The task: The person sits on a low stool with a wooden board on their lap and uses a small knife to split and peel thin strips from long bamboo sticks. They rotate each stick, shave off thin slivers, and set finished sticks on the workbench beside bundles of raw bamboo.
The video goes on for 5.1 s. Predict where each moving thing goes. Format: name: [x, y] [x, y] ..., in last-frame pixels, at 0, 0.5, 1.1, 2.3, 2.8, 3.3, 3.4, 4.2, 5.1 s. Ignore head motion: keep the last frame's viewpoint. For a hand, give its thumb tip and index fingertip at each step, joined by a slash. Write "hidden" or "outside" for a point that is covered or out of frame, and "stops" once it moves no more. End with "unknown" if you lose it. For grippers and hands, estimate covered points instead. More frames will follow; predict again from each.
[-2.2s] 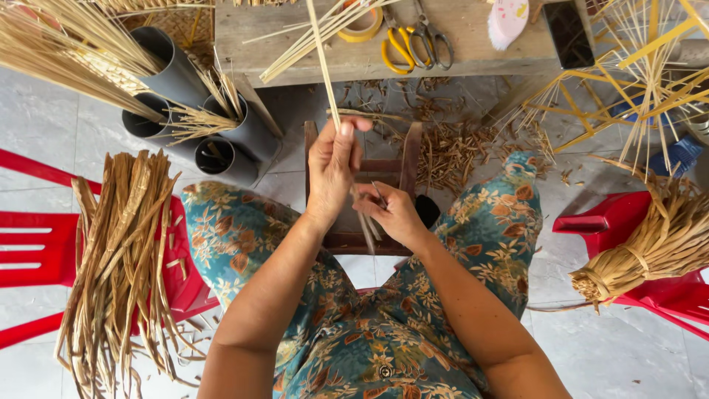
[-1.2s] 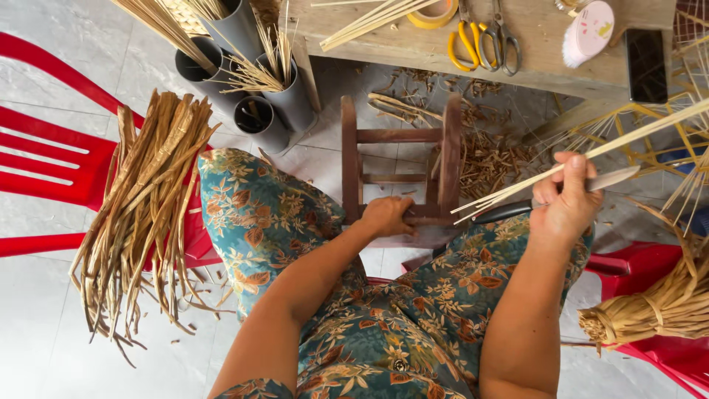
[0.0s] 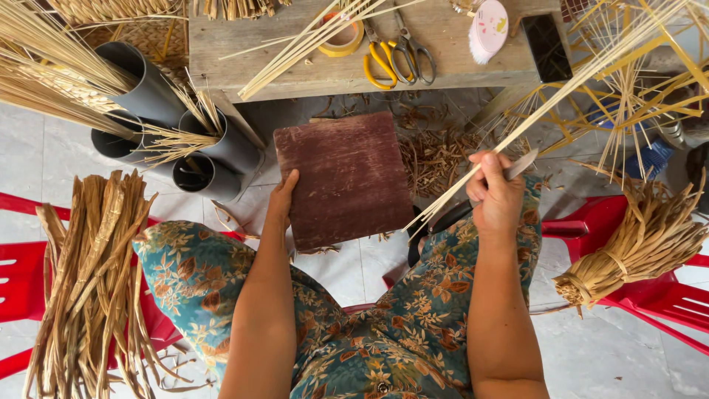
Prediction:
knife with black and red handle: [487, 191] [431, 145] [415, 130] [461, 112] [440, 104] [447, 106] [440, 111] [416, 118] [436, 117]
bunch of long thin bamboo strips: [543, 111] [453, 74] [437, 35] [477, 35] [441, 44] [435, 76] [430, 82] [411, 70] [445, 49]
yellow-handled scissors: [379, 53] [379, 53] [379, 53] [378, 70] [361, 74] [232, 184] [172, 227] [174, 179] [176, 178]
dark metal scissors: [410, 50] [410, 50] [410, 50] [410, 50] [410, 50] [410, 50] [410, 50] [410, 50] [396, 63]
left hand: [298, 166]/[302, 166] [365, 310]/[358, 312] [380, 311]/[374, 314] [379, 80]/[399, 91] [360, 94]/[360, 86] [191, 209]/[211, 202] [138, 242]/[160, 236] [159, 181]/[160, 177] [388, 79]/[407, 92]
right hand: [491, 156]/[477, 161] [419, 120]/[412, 127] [401, 133]/[397, 144] [454, 74]/[445, 90] [426, 75]/[420, 89] [431, 80]/[427, 93] [426, 81]/[423, 96] [402, 87]/[399, 101] [430, 72]/[424, 87]

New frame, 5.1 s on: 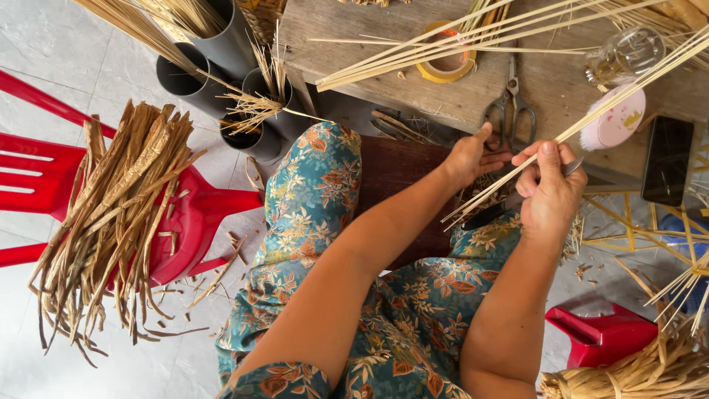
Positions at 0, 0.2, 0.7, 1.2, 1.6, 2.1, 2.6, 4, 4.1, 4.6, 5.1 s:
knife with black and red handle: [532, 191] [537, 193] [541, 186] [536, 201] [525, 200] [522, 199] [516, 197] [523, 188] [527, 183] [512, 190] [533, 209]
bunch of long thin bamboo strips: [582, 124] [588, 119] [583, 114] [571, 144] [565, 139] [566, 137] [565, 127] [576, 89] [579, 86] [579, 80] [605, 113]
dark metal scissors: [511, 102] [511, 105] [463, 139] [274, 208] [204, 160] [226, 134] hidden hidden hidden hidden hidden
bunch of short bamboo slivers: [255, 107] [255, 107] [255, 107] [255, 107] [255, 107] [255, 107] [262, 75] [273, 76] stops
left hand: [492, 115]/[506, 134] [492, 127]/[511, 137] [444, 160]/[455, 151] [208, 218]/[247, 208] [169, 164]/[189, 160] [226, 124]/[207, 122] [278, 79]/[271, 80] [236, 136]/[254, 143] [234, 135]/[253, 143] [269, 122]/[278, 139] [258, 159]/[259, 153]
right hand: [550, 141]/[534, 152] [551, 144]/[535, 153] [551, 140]/[535, 151] [562, 149]/[545, 162] [545, 145]/[531, 159] [538, 147]/[525, 158] [526, 147]/[514, 158] [526, 138]/[513, 148] [528, 134]/[514, 145] [515, 139]/[503, 148] [550, 148]/[536, 159]

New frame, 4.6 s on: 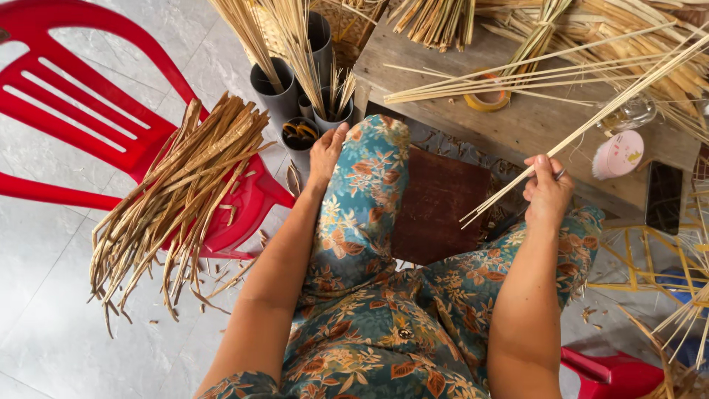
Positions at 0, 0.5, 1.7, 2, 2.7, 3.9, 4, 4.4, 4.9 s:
knife with black and red handle: [537, 197] [561, 201] [609, 176] [588, 168] [536, 179] [523, 203] [540, 186] [495, 244] [466, 271]
bunch of long thin bamboo strips: [587, 125] [609, 146] [596, 114] [572, 85] [546, 110] stops
long bamboo stick: hidden hidden hidden hidden hidden [451, 40] [391, 84] [313, 213] [414, 246]
left hand: [344, 120]/[343, 139] [346, 136]/[345, 134] [468, 152]/[468, 162] [492, 123]/[491, 131] [487, 123]/[485, 114] [473, 58]/[466, 54] [450, 106]/[444, 100] [394, 207]/[390, 203] [420, 272]/[426, 239]
right hand: [541, 155]/[531, 163] [576, 152]/[564, 161] [661, 117]/[652, 117] [597, 117]/[586, 112] [516, 157]/[499, 160] [512, 140]/[491, 146] [540, 134]/[510, 138] [505, 206]/[488, 190] [459, 231]/[446, 230]

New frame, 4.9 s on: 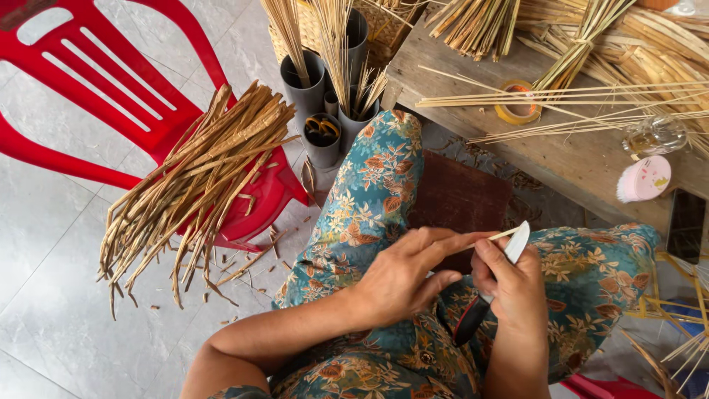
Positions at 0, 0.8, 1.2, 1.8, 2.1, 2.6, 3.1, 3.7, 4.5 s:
knife with black and red handle: [492, 283] [504, 297] [502, 288] [508, 283] [507, 281] [502, 274] [507, 304] [483, 330] [481, 342]
long bamboo stick: [443, 253] [377, 265] [360, 280] [358, 279] [375, 275] [368, 273] [376, 257] [393, 239] [393, 238]
red plastic chair with slatted back: [177, 139] [177, 139] [177, 139] [170, 128] [160, 113] [181, 116] stops
left hand: [452, 279]/[463, 246] [452, 258]/[466, 251] [410, 249]/[420, 243] [243, 187]/[262, 190] [259, 165]/[262, 170] [465, 260]/[481, 239] [450, 256]/[467, 252] [455, 278]/[466, 271] [454, 292]/[462, 285]
right hand: [487, 242]/[473, 239] [531, 286]/[484, 260] [487, 270]/[468, 265] [494, 264]/[475, 259] [493, 259]/[474, 255] [491, 252]/[471, 241] [537, 301]/[503, 252] [499, 314]/[471, 268] [499, 328]/[469, 289]

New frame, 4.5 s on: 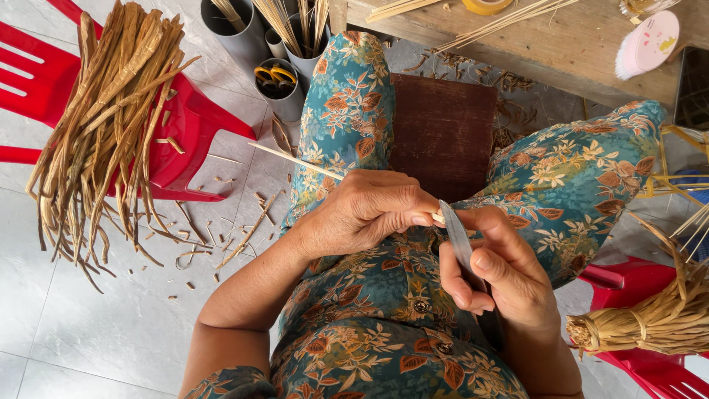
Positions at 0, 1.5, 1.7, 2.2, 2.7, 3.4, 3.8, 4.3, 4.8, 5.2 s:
knife with black and red handle: [469, 272] [485, 269] [477, 268] [462, 246] [474, 240] [499, 227] [481, 229] [641, 280] [479, 187] [575, 156]
long bamboo stick: [349, 181] [345, 201] [334, 196] [340, 195] [377, 196] [429, 189] [465, 201] outside [556, 107] [580, 146]
left hand: [428, 226]/[438, 215] [421, 230]/[429, 228] [420, 233]/[423, 228] [435, 216]/[438, 212] [417, 207]/[412, 211] [414, 197]/[413, 203] [448, 206]/[450, 185] [453, 228]/[467, 214] [441, 209]/[442, 212] [396, 251]/[394, 256]
right hand: [485, 253]/[449, 216] [507, 249]/[468, 217] [494, 247]/[468, 220] [469, 217]/[446, 209] [489, 216]/[466, 200] [528, 204]/[499, 172] [515, 212]/[493, 188] [660, 252]/[706, 236] [455, 189]/[492, 159] [561, 161]/[604, 152]

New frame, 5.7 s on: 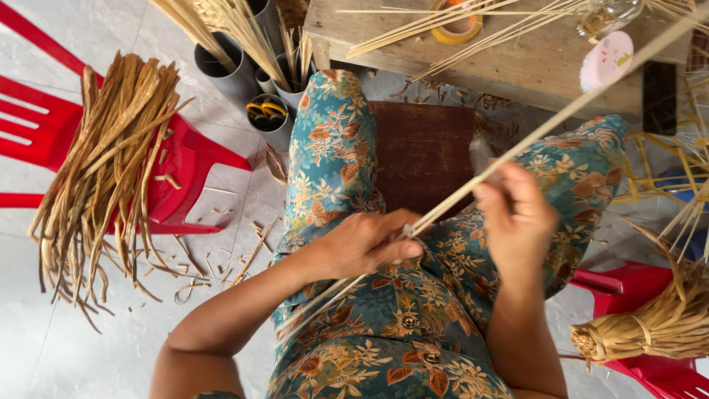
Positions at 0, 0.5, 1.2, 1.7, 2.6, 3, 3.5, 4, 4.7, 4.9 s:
knife with black and red handle: [491, 177] [506, 182] [576, 170] [605, 169] [509, 196] [496, 187] [495, 179] [514, 132] [523, 61] [526, 51]
long bamboo stick: [493, 170] [530, 153] [498, 199] [496, 210] [536, 125] [516, 130] [511, 120] [496, 94] [456, 90] [449, 97]
left hand: [416, 248]/[421, 230] [432, 224]/[438, 219] [398, 259]/[403, 258] [395, 265]/[400, 262] [439, 201]/[451, 203] [439, 190]/[449, 183] [433, 186]/[438, 172] [436, 145]/[442, 133] [457, 86]/[460, 87] [451, 82]/[455, 81]
right hand: [482, 184]/[495, 164] [490, 184]/[511, 157] [563, 173]/[583, 150] [592, 172]/[607, 152] [495, 168]/[482, 162] [482, 159]/[476, 161] [482, 151]/[476, 149] [492, 103]/[482, 104] [496, 35]/[487, 34] [497, 28]/[485, 21]

